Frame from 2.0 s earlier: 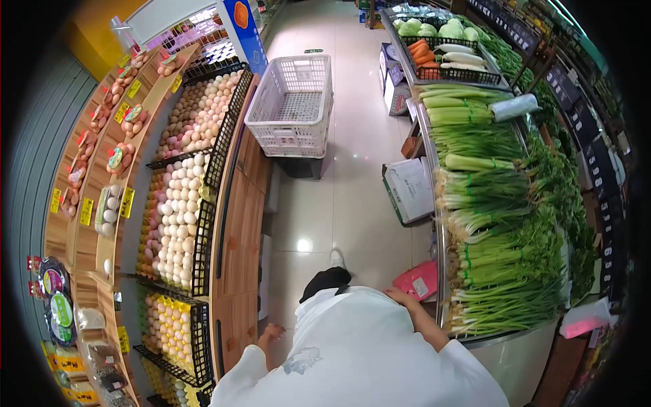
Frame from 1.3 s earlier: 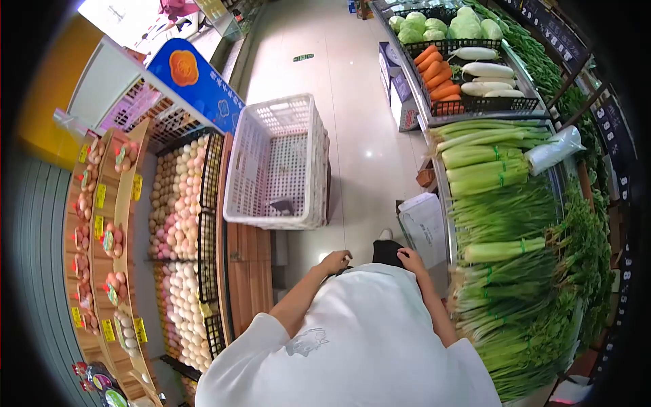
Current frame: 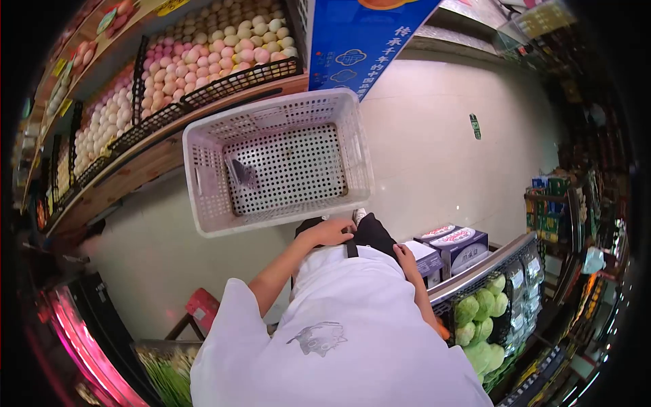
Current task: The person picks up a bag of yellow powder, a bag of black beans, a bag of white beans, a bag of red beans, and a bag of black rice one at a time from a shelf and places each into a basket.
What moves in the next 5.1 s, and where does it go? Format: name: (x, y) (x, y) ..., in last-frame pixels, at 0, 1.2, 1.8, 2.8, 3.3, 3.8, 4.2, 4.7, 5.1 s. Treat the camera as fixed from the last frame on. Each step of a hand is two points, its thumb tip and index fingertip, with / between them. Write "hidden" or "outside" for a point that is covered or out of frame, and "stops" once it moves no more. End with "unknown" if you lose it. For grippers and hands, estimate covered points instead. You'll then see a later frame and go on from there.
clear bag of black rice: (243, 173) (243, 173) (243, 173) (187, 173) (83, 266) (74, 272) (44, 215) (30, 139) (30, 141)
left hand: (351, 237)/(354, 230) (289, 304)/(285, 300) (247, 316)/(243, 310) (124, 274)/(122, 267) (87, 279)/(79, 265) (81, 277)/(78, 272) (46, 236)/(42, 230) (63, 247)/(62, 244) (62, 260)/(61, 257)
right hand: (395, 246)/(395, 246) (289, 201)/(293, 190) (236, 187)/(252, 166) (181, 181)/(182, 171) (69, 274)/(67, 272) (60, 279)/(50, 263) (40, 220)/(40, 210) (27, 145)/(30, 136) (27, 145)/(30, 133)

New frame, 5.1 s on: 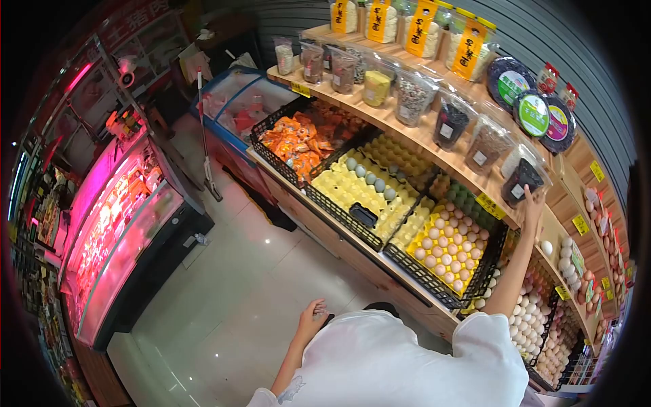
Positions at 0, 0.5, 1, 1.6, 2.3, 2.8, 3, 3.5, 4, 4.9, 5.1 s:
clear bag of red beans: (344, 71) (344, 71) (344, 69) (323, 66) (244, 220) (240, 349) (251, 370) outside outside hidden hidden
left hand: (327, 313)/(323, 300) (291, 271)/(290, 261) (256, 202)/(259, 195) (246, 155)/(253, 150) (230, 217)/(249, 218) (229, 340)/(246, 350) (240, 362)/(258, 373) outside outside outside outside
right hand: (528, 186)/(536, 184) (363, 146)/(375, 133) (333, 74)/(355, 72) (310, 65)/(326, 64) (227, 216)/(240, 232) (213, 356)/(221, 385) (219, 386)/(223, 400) outside outside unknown

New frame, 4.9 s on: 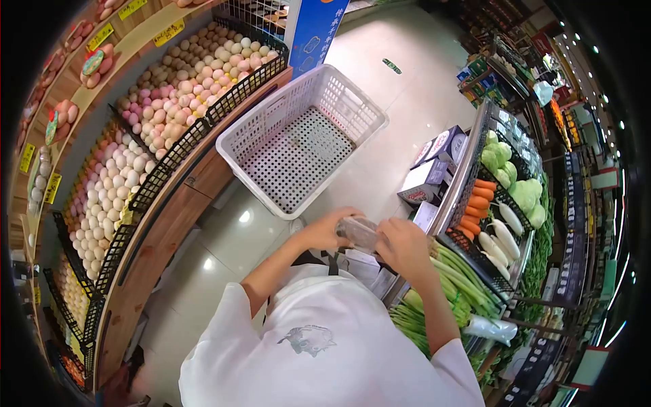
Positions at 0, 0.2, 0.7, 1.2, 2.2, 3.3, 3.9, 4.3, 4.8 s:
clear bag of red beans: (359, 233) (357, 155) (342, 122) (345, 135) hidden hidden hidden hidden hidden
left hand: (349, 246)/(361, 218) (342, 177)/(333, 141) (320, 195)/(296, 188) (359, 205)/(342, 205) (242, 352)/(239, 342) (233, 395)/(236, 393) (124, 400)/(119, 396) (110, 403)/(107, 399) (98, 399)/(96, 395)
right hand: (381, 241)/(385, 235) (379, 156)/(381, 151) (341, 116)/(349, 116) (344, 135)/(350, 128) (265, 352)/(268, 351) (164, 348)/(165, 340) (122, 383)/(120, 377) unknown

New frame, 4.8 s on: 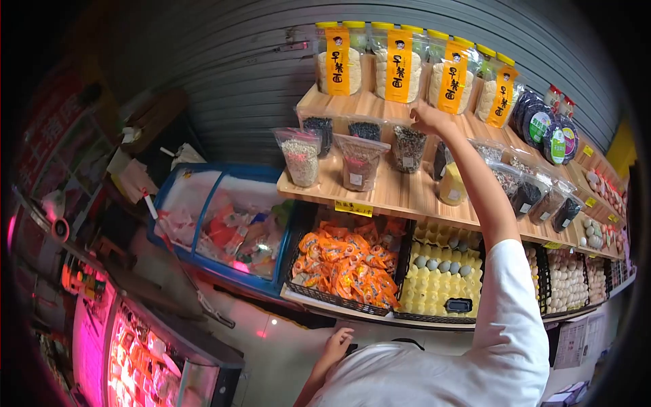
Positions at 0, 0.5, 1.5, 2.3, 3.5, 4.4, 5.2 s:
clear bag of speckled black-and-white beans: (409, 147) (408, 146) (476, 393) outside hidden (594, 343) (581, 350)
left hand: (350, 338)/(352, 331) (322, 314)/(327, 310) outside/(477, 388) outside unknown
right hand: (417, 125)/(413, 116) (419, 120)/(422, 119) outside unknown

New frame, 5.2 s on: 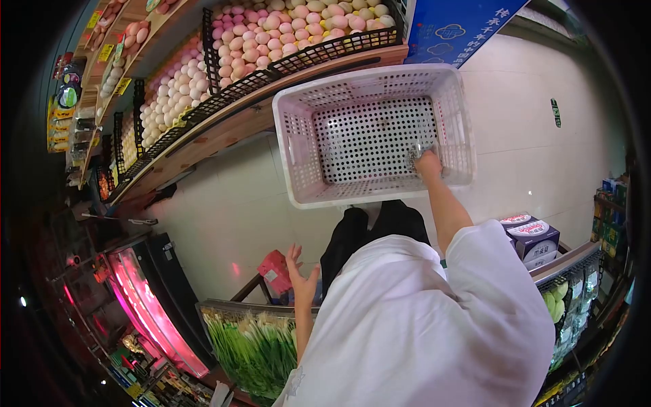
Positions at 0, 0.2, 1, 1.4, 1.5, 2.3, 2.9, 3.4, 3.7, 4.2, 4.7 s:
clear bag of yellow powder: (74, 169) (74, 169) (74, 169) (74, 169) (74, 169) (74, 169) (74, 169) (75, 164) (70, 181) (102, 233) (130, 268)
left hand: (317, 266)/(293, 245) (305, 262)/(283, 243) (212, 273)/(212, 266) (171, 243)/(173, 239) (177, 247)/(178, 244) (179, 261)/(182, 261) (118, 238)/(118, 236) (112, 227)/(113, 225) (106, 223)/(107, 220) (107, 236)/(106, 228) (131, 267)/(134, 264)
right hand: (419, 160)/(423, 158) (412, 153)/(419, 149) (205, 249)/(208, 249) (164, 249)/(168, 250) (152, 239)/(157, 240) (108, 208)/(108, 199) (78, 172)/(76, 163) (79, 166)/(77, 158) (74, 182)/(72, 176) (104, 239)/(105, 233) (129, 278)/(134, 280)

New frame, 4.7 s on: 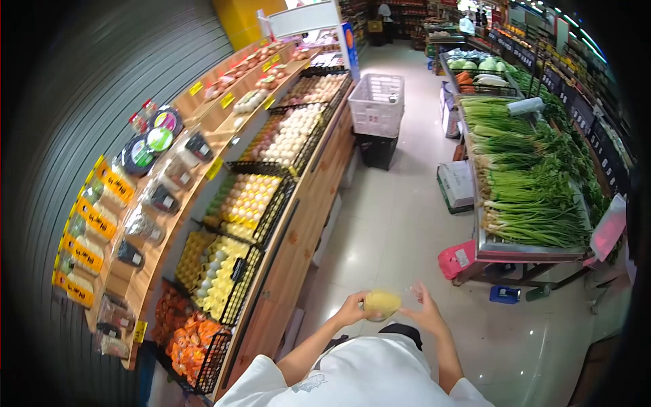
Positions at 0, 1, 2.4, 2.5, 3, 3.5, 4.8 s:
clear bag of yellow powder: (381, 302) (434, 156) (402, 61) (397, 59) (387, 80) (391, 98) hidden
left hand: (378, 315)/(378, 299) (431, 173)/(429, 166) (406, 80)/(399, 76) (399, 79)/(393, 76) (402, 87)/(397, 88) (417, 82)/(414, 83) (405, 124)/(401, 128)
right hand: (401, 309)/(413, 288) (448, 154)/(449, 153) (408, 63)/(408, 62) (402, 62)/(402, 61) (389, 81)/(388, 82) (392, 99)/(391, 100) (394, 138)/(390, 143)

